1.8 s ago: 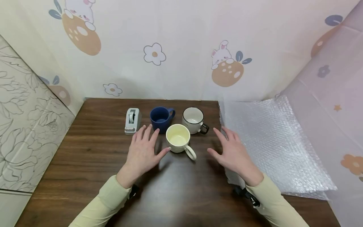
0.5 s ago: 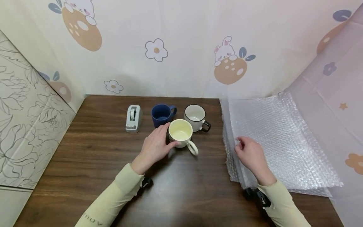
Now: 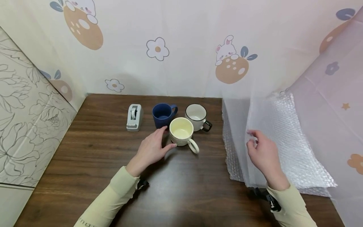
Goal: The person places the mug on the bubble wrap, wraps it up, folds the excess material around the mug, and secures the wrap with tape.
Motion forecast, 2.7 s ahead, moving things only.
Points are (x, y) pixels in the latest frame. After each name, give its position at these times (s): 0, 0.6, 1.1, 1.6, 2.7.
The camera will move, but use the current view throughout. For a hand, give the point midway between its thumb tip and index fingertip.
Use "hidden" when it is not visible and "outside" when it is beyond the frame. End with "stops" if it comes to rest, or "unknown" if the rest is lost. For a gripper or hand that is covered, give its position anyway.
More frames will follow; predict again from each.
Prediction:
bubble wrap sheet: (279, 137) (254, 137) (202, 139) (189, 164) (189, 176)
left hand: (176, 136) (176, 134) (163, 124) (154, 147) (149, 145)
right hand: (257, 136) (236, 160) (216, 191) (214, 213) (223, 154)

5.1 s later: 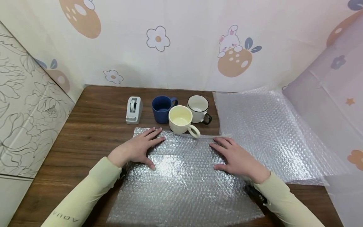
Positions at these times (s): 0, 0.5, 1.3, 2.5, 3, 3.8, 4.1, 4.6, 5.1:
pale yellow mug: (180, 119) (180, 119) (180, 119) (187, 118) (190, 118) (197, 124) (191, 139) (191, 154) (192, 159)
bubble wrap sheet: (184, 173) (185, 167) (186, 164) hidden hidden hidden hidden hidden (186, 161)
right hand: (218, 156) (217, 150) (219, 136) (199, 122) (198, 121) (204, 126) (202, 141) (207, 158) (206, 161)

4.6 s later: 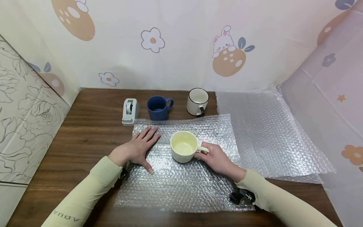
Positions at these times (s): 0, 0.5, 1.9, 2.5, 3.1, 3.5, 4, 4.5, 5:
bubble wrap sheet: hidden (184, 161) (183, 163) (187, 167) stops

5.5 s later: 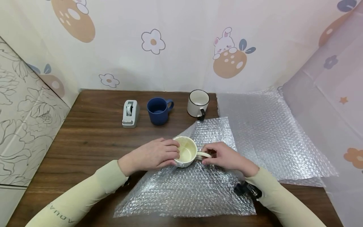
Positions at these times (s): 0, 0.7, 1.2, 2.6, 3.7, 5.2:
right hand: (209, 161) (231, 123) (225, 133) (214, 144) (194, 158) (193, 165)

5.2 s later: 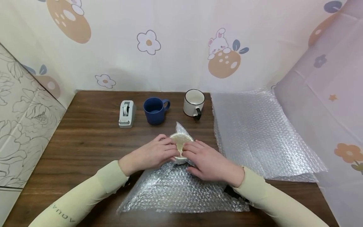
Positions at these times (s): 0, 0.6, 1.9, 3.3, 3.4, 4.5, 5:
bubble wrap sheet: (183, 175) (183, 174) (183, 173) (195, 168) stops
left hand: (183, 159) (183, 158) (150, 180) (181, 141) (181, 141) (184, 161) (184, 159)
right hand: (189, 163) (191, 158) (189, 159) (193, 159) (193, 159) (193, 155) (195, 154)

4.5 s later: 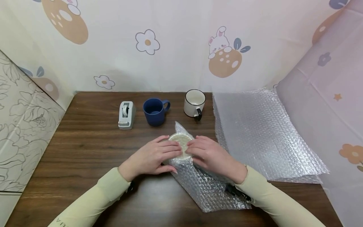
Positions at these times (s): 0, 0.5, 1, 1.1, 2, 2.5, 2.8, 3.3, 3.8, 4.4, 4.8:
bubble wrap sheet: (197, 172) (197, 171) (199, 171) (198, 172) (200, 171) (198, 172) (198, 172) (197, 171) (192, 166) stops
right hand: (194, 157) (196, 156) (199, 156) (200, 157) (237, 177) (228, 181) (226, 183) (224, 182) (215, 172) (206, 172) (203, 183)

